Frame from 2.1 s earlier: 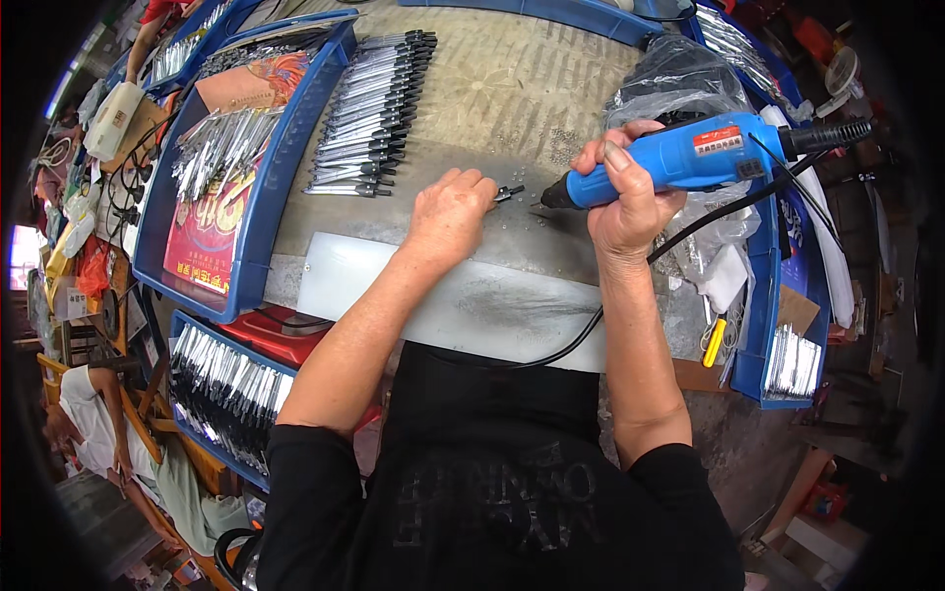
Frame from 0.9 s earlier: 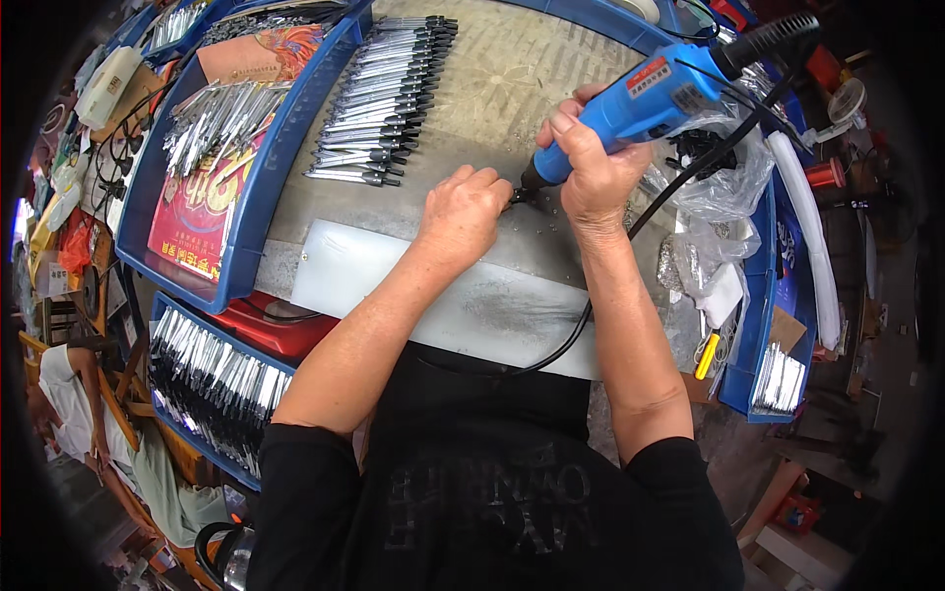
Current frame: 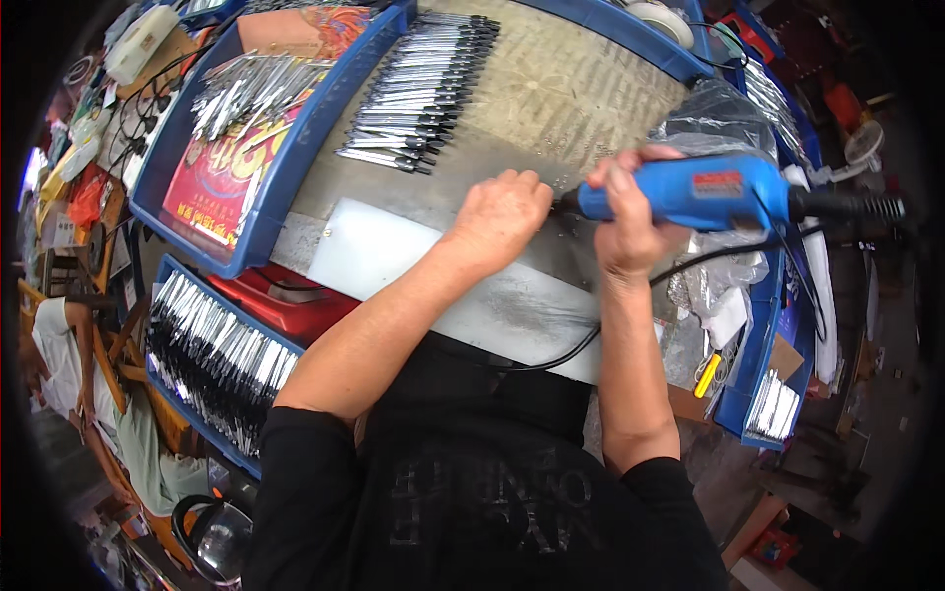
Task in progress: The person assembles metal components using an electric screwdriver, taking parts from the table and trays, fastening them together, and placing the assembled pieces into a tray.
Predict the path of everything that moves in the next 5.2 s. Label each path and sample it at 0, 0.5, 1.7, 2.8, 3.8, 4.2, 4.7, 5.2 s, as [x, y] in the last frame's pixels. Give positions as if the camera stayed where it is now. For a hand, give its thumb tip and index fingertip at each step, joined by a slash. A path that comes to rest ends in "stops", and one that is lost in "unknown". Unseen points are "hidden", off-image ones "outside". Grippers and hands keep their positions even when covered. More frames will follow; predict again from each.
blue electric screwdriver: [691, 194] [725, 205] [716, 185] [716, 209] [729, 215] stops
silver metal compass with black head: [521, 208] [288, 287] [273, 394] hidden hidden hidden hidden hidden
silver metal compass with black head: [384, 160] [384, 160] [384, 160] [385, 161] [483, 204] [484, 207] [504, 222] [507, 225]
left hand: [528, 207]/[531, 202] [307, 281]/[298, 245] [280, 375]/[267, 377] [388, 155]/[385, 144] [474, 207]/[481, 201] [493, 217]/[493, 200] [513, 228]/[513, 215] [517, 229]/[514, 219]
right hand: [612, 165]/[656, 139] [718, 188]/[718, 170] [717, 165]/[713, 154] [699, 185]/[706, 167] [709, 186]/[709, 174] stops

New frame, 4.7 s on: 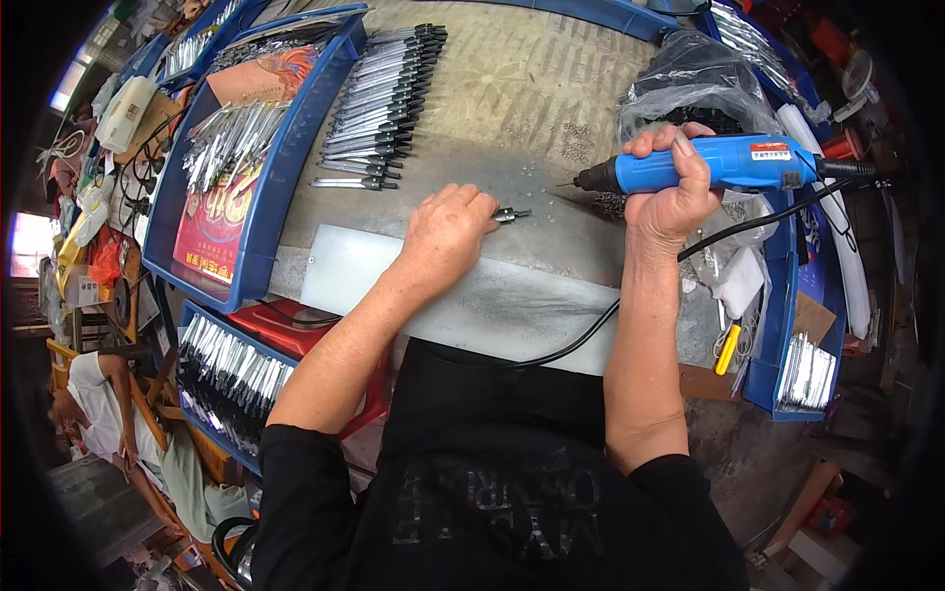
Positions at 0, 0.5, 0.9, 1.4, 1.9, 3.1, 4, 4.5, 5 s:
blue electric screwdriver: [709, 164] [708, 164] [705, 164] [706, 161] [708, 163] [648, 140] [566, 92] [688, 156] [716, 174]
silver metal compass with black head: [480, 220] [484, 223] [486, 225] [476, 210] [479, 215] [491, 217] [496, 217] [500, 219] [513, 227]
left hand: [492, 224]/[488, 211] [497, 225]/[491, 215] [501, 226]/[494, 218] [488, 210]/[479, 204] [492, 219]/[485, 211] [506, 219]/[496, 214] [496, 216]/[504, 217] [508, 218]/[499, 215] [525, 233]/[517, 227]
right hand: [681, 136]/[687, 121] [680, 138]/[687, 121] [675, 137]/[680, 123] [672, 136]/[681, 123] [675, 136]/[684, 122] [579, 138]/[592, 108] [502, 132]/[514, 106] [604, 133]/[639, 94] [670, 149]/[685, 131]

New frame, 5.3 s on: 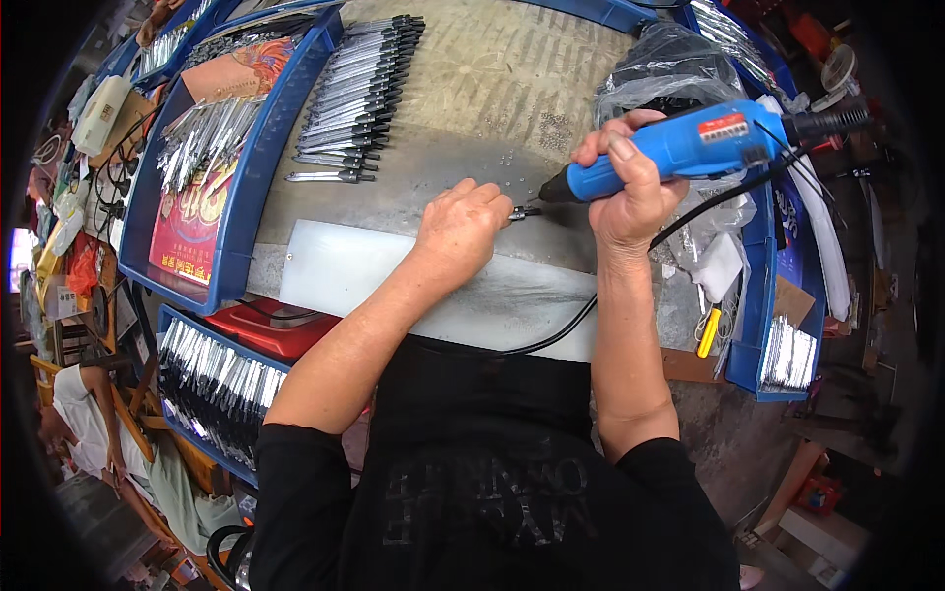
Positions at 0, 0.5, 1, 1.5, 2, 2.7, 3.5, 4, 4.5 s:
blue electric screwdriver: [676, 149] [647, 136] [586, 93] [644, 117] [691, 151] [693, 130] [694, 131] [699, 139] [697, 153]
silver metal compass with black head: [492, 219] [491, 219] [492, 220] [495, 218] [265, 278] [255, 392] [269, 397] hidden hidden
left hand: [501, 220]/[493, 217] [505, 221]/[497, 218] [491, 219]/[496, 222] [492, 218]/[502, 215] [284, 272]/[256, 224] [258, 388]/[252, 387] [271, 396]/[261, 396] [271, 393]/[259, 390] [337, 219]/[332, 208]
right hand: [621, 137]/[632, 113] [580, 139]/[595, 110] [516, 121]/[532, 101] [550, 133]/[577, 95] [654, 125]/[664, 109] [671, 107]/[672, 97] [677, 108]/[675, 99] [685, 114]/[684, 101] [666, 126]/[673, 113]

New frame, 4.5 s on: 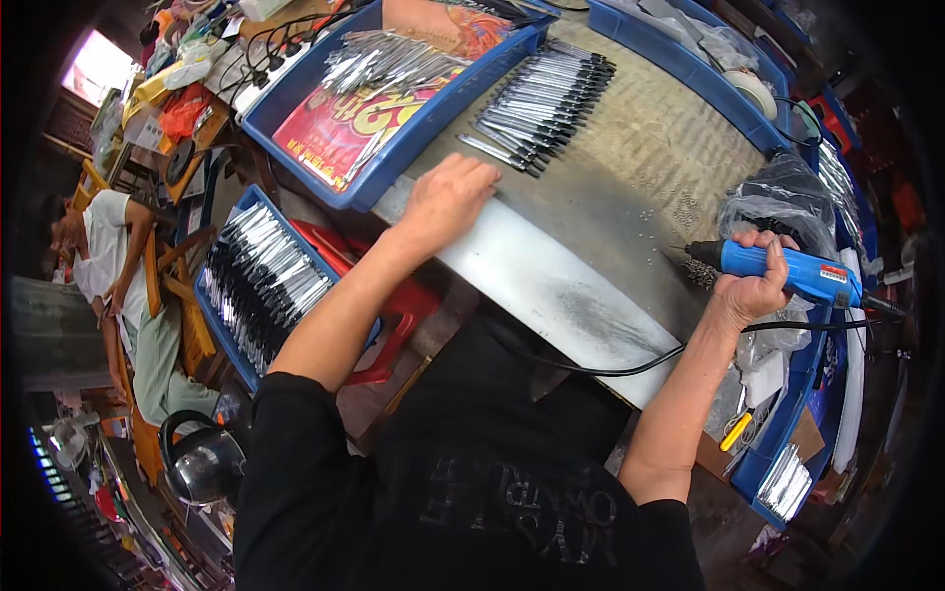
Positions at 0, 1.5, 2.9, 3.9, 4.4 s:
blue electric screwdriver: [789, 270] [799, 288] stops
left hand: [489, 191]/[491, 180] [617, 216]/[640, 208] [566, 224]/[604, 226] [574, 240]/[609, 241] [585, 227]/[624, 224]
right hand: [775, 240]/[783, 233] [787, 254]/[793, 251] [785, 250]/[792, 247] stops

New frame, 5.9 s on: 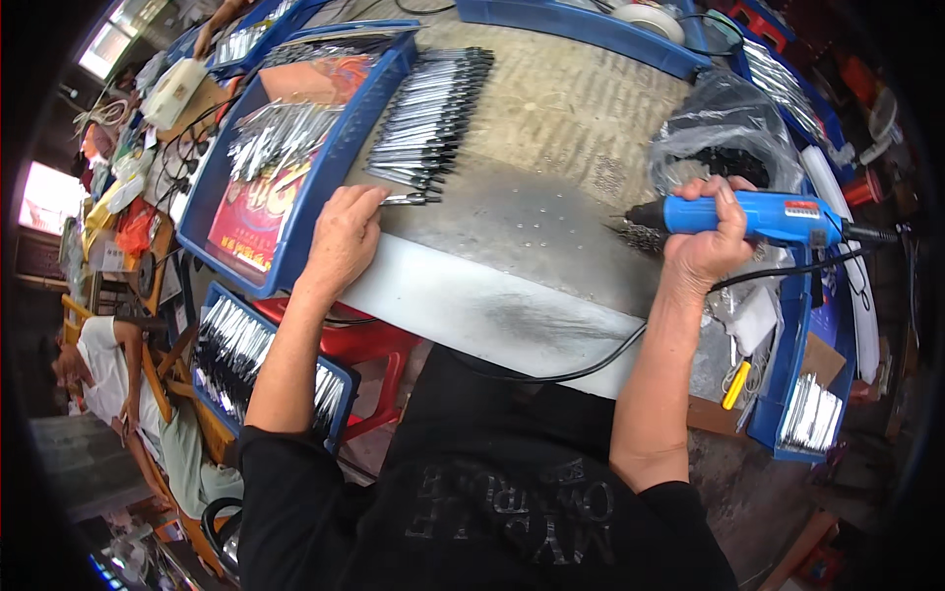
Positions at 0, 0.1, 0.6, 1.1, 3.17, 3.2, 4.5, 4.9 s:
blue electric screwdriver: [750, 217] [752, 216] [750, 216] [751, 217] [713, 172] [705, 163] [600, 102] [555, 87]
silver metal compass with black head: [399, 199] [399, 199] [399, 201] [472, 198] [492, 195] stops
left hand: [371, 213]/[385, 193] [381, 214]/[385, 199] [402, 207]/[401, 195] [478, 196]/[473, 190] [509, 195]/[500, 193] [510, 195]/[500, 193] [513, 198]/[509, 196] [511, 195]/[511, 193]
right hand: [725, 185]/[731, 175] [728, 187]/[735, 176] [727, 186]/[733, 176] [726, 185]/[731, 176] [666, 152]/[678, 138] [653, 145]/[667, 130] [536, 111]/[556, 91] [505, 110]/[517, 92]

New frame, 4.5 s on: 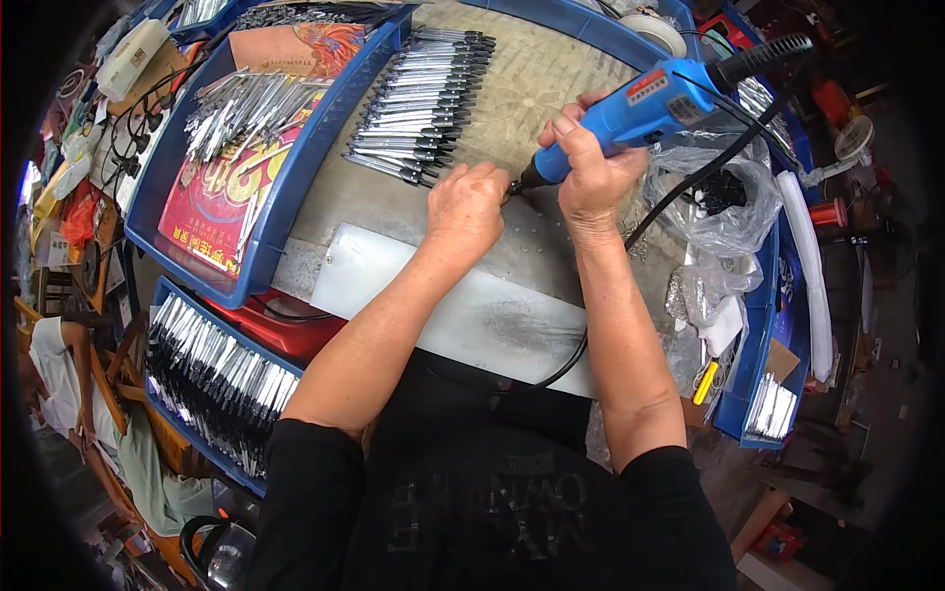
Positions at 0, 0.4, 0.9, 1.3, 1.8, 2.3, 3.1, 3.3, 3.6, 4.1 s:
blue electric screwdriver: [628, 118] [579, 92] [695, 165] [712, 198] [699, 200] [696, 204] [701, 212] [688, 195] [656, 167] [649, 163]
silver metal compass with black head: [484, 198] [486, 197] [483, 199] [485, 230] stops
left hand: [501, 195]/[497, 193] [500, 191]/[499, 189] [498, 196]/[492, 191] [498, 233]/[490, 227] [491, 231]/[492, 232] [497, 229]/[490, 225] [496, 233]/[490, 230] stops
right hand: [563, 116]/[581, 96] [521, 106]/[536, 90] [634, 143]/[654, 117] [665, 178]/[677, 154] [649, 182]/[661, 159] [646, 185]/[661, 165] [649, 194]/[671, 167] [638, 181]/[649, 158] [592, 166]/[609, 137] [584, 165]/[601, 136]

